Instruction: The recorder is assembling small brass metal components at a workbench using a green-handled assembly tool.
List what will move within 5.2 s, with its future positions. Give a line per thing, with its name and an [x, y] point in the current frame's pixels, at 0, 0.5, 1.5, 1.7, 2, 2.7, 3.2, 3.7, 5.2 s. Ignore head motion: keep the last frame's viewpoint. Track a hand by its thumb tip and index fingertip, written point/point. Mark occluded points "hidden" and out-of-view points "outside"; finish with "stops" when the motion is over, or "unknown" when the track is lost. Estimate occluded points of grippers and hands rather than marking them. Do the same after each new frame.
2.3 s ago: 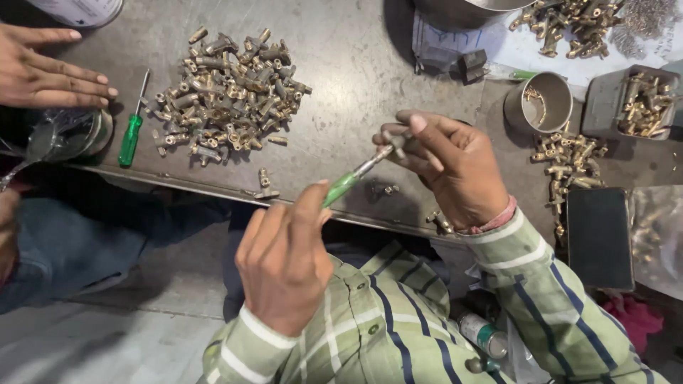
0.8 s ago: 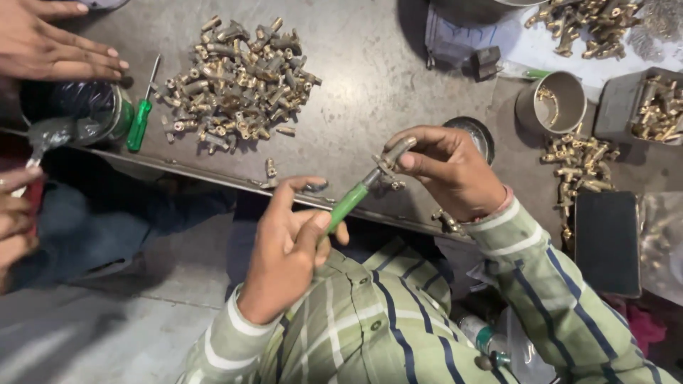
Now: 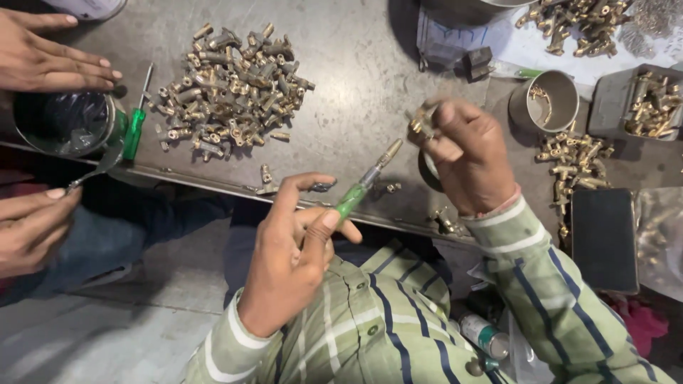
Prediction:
green-handled assembly tool: [349, 201] [346, 187] [349, 216] [345, 217] [341, 210] [338, 212] [332, 195] [317, 191] [257, 224]
brass valve body: [423, 122] [387, 154] [392, 156] [472, 82] [408, 147] [400, 170] [382, 164] [454, 62] hidden
left hand: [334, 215]/[331, 181] [322, 204]/[329, 177] [337, 222]/[340, 192] [331, 220]/[334, 189] [341, 216]/[319, 173] [338, 221]/[313, 181] [318, 212]/[310, 179] [317, 200]/[287, 156] [250, 240]/[220, 212]
right hand: [447, 110]/[427, 114] [397, 157]/[383, 138] [407, 153]/[394, 143] [502, 75]/[478, 68] [420, 151]/[408, 135] [423, 153]/[385, 131] [398, 160]/[385, 160] [479, 57]/[469, 61] [308, 170]/[304, 153]

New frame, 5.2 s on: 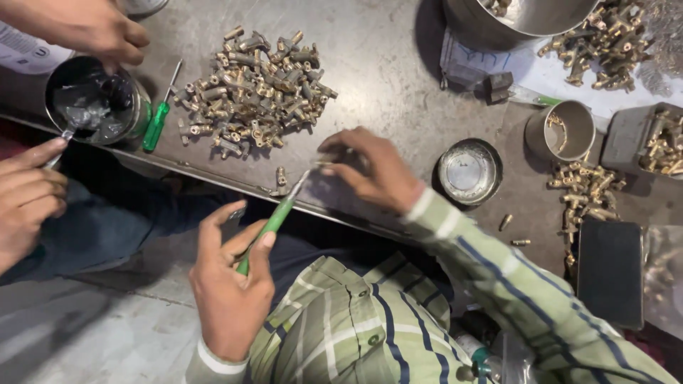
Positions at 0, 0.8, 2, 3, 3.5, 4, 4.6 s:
green-handled assembly tool: [275, 220] [306, 220] [239, 234] [256, 214] [303, 195] [288, 246] [346, 218]
brass valve body: hidden hidden hidden [297, 108] [351, 139] [331, 201] [416, 179]
tapered brass plug: [319, 165] [355, 174] [267, 183] [289, 159] [341, 148] [359, 157] [377, 165]
left hand: [267, 235]/[240, 204] [296, 230]/[281, 193] [232, 252]/[204, 226] [252, 226]/[223, 200] [296, 211]/[277, 176] [278, 260]/[263, 231] [332, 228]/[314, 188]
right hand: [327, 170]/[324, 153] [402, 188]/[398, 163] [326, 189]/[296, 167] [291, 116]/[294, 105] [363, 127]/[356, 125] [374, 147]/[355, 155] [416, 161]/[390, 156]

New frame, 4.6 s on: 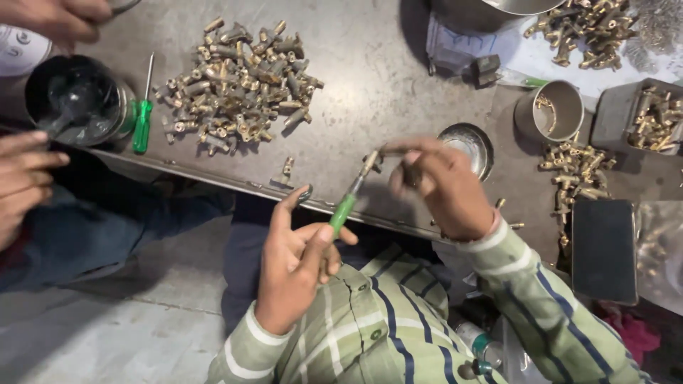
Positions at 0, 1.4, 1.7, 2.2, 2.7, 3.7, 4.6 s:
green-handled assembly tool: [340, 215] [452, 248] [451, 247] [389, 207] [369, 192] [361, 209] [367, 204]
brass valve body: [411, 174] hidden hidden hidden [419, 157] [412, 162] [436, 161]
tapered brass plug: [370, 161] [392, 176] [390, 174] [384, 114] [413, 163] hidden hidden
left hand: [327, 227]/[307, 186] [354, 224]/[392, 171] [357, 226]/[391, 175] [380, 227]/[348, 163] [344, 212]/[351, 186] [340, 212]/[334, 180] [365, 204]/[353, 158]
right hand: [411, 156]/[384, 151] [427, 208]/[398, 184] [429, 202]/[394, 183] [398, 170]/[380, 160] [442, 137]/[421, 132] [425, 163]/[412, 146] [461, 166]/[440, 158]

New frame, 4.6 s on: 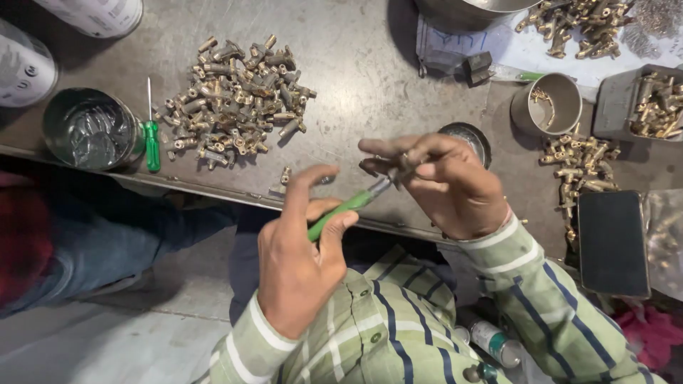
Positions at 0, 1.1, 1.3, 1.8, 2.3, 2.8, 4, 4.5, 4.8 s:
green-handled assembly tool: [346, 209] [355, 209] [359, 228] [359, 195] [313, 214] [261, 223] [304, 254] [311, 233] [355, 222]
brass valve body: [407, 163] [411, 145] [434, 129] [405, 147] hidden hidden hidden hidden hidden
brass valve body: hidden hidden hidden hidden hidden [292, 129] [346, 227] [338, 189] [381, 172]
tapered brass plug: hidden [391, 168] [405, 169] hidden hidden hidden hidden hidden hidden
left hand: [345, 209]/[328, 165] [348, 209]/[344, 179] [355, 211]/[363, 181] [354, 200]/[331, 150] [316, 233]/[287, 194] [262, 242]/[230, 209] [296, 268]/[290, 224] [302, 245]/[282, 209] [345, 227]/[329, 192]
right hand: [431, 166]/[410, 160] [433, 142]/[420, 140] [458, 128]/[437, 119] [418, 145]/[407, 135] [401, 65]/[400, 57] [276, 147]/[300, 131] [349, 221]/[332, 223] [341, 189]/[332, 176] [385, 162]/[366, 153]

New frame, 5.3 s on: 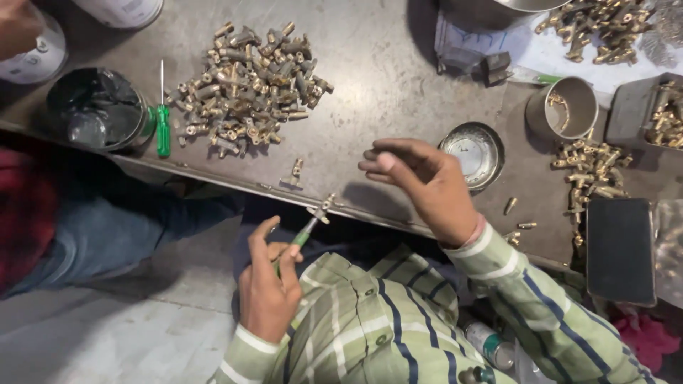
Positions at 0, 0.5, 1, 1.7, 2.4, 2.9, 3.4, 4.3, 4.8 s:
green-handled assembly tool: [300, 240] [363, 216] [454, 246] [460, 249] [369, 195] [366, 191] [352, 211] [377, 185] [363, 204]
brass valve body: [323, 208] [396, 219] hidden hidden [446, 142] [406, 157] [405, 169] [414, 149] [430, 161]
tapered brass plug: hidden [387, 161] [396, 172] [399, 176] [426, 156] hidden hidden hidden hidden
left hand: [289, 249]/[272, 217] [355, 214]/[330, 177] [373, 228]/[370, 163] [382, 229]/[394, 169] [352, 212]/[342, 185] [348, 203]/[346, 173] [338, 220]/[323, 184] [369, 194]/[364, 168] [354, 208]/[343, 166]
right hand: [385, 163]/[372, 149] [395, 188]/[374, 181] [426, 206]/[405, 182] [430, 203]/[403, 184] [472, 122]/[452, 114] [429, 150]/[413, 141] [419, 167]/[409, 155] [433, 144]/[421, 142] [448, 150]/[405, 134]

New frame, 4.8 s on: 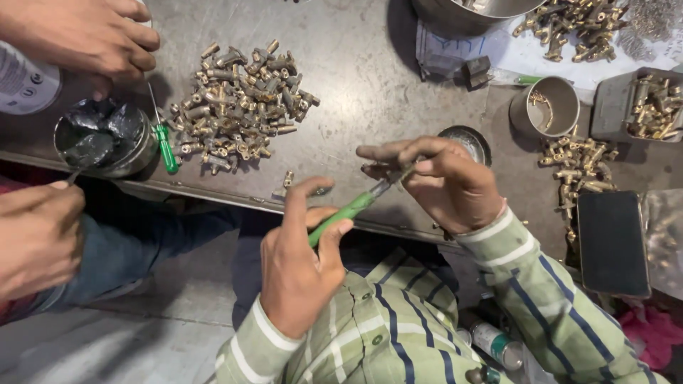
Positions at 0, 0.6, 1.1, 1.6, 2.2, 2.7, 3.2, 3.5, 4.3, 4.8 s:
green-handled assembly tool: [346, 213] [352, 226] [344, 214] [448, 48] [269, 214] [303, 202] [318, 218] [287, 273] [349, 232] [429, 249]
brass valve body: [406, 169] [467, 109] [397, 166] outside hidden hidden hidden hidden hidden hidden
brass valve body: hidden hidden hidden hidden [296, 107] [365, 143] [360, 193] [329, 225] [395, 209] [437, 211]
tapered brass plug: hidden hidden hidden hidden hidden hidden hidden hidden [366, 156] [364, 180]
left hand: [337, 218]/[324, 178] [337, 231]/[334, 196] [339, 221]/[321, 182] [440, 68]/[420, 3] [268, 233]/[241, 208] [297, 210]/[270, 183] [292, 252]/[303, 206] [286, 284]/[268, 253] [344, 229]/[324, 189] [330, 231]/[340, 174]
right hand: [420, 157]/[381, 144] [481, 116]/[477, 95] [409, 172]/[402, 147] [462, 120]/[439, 113] [289, 114]/[305, 95] [371, 153]/[365, 125] [372, 199]/[341, 185] [343, 234]/[320, 202] [364, 197]/[346, 190] [393, 211]/[373, 188]

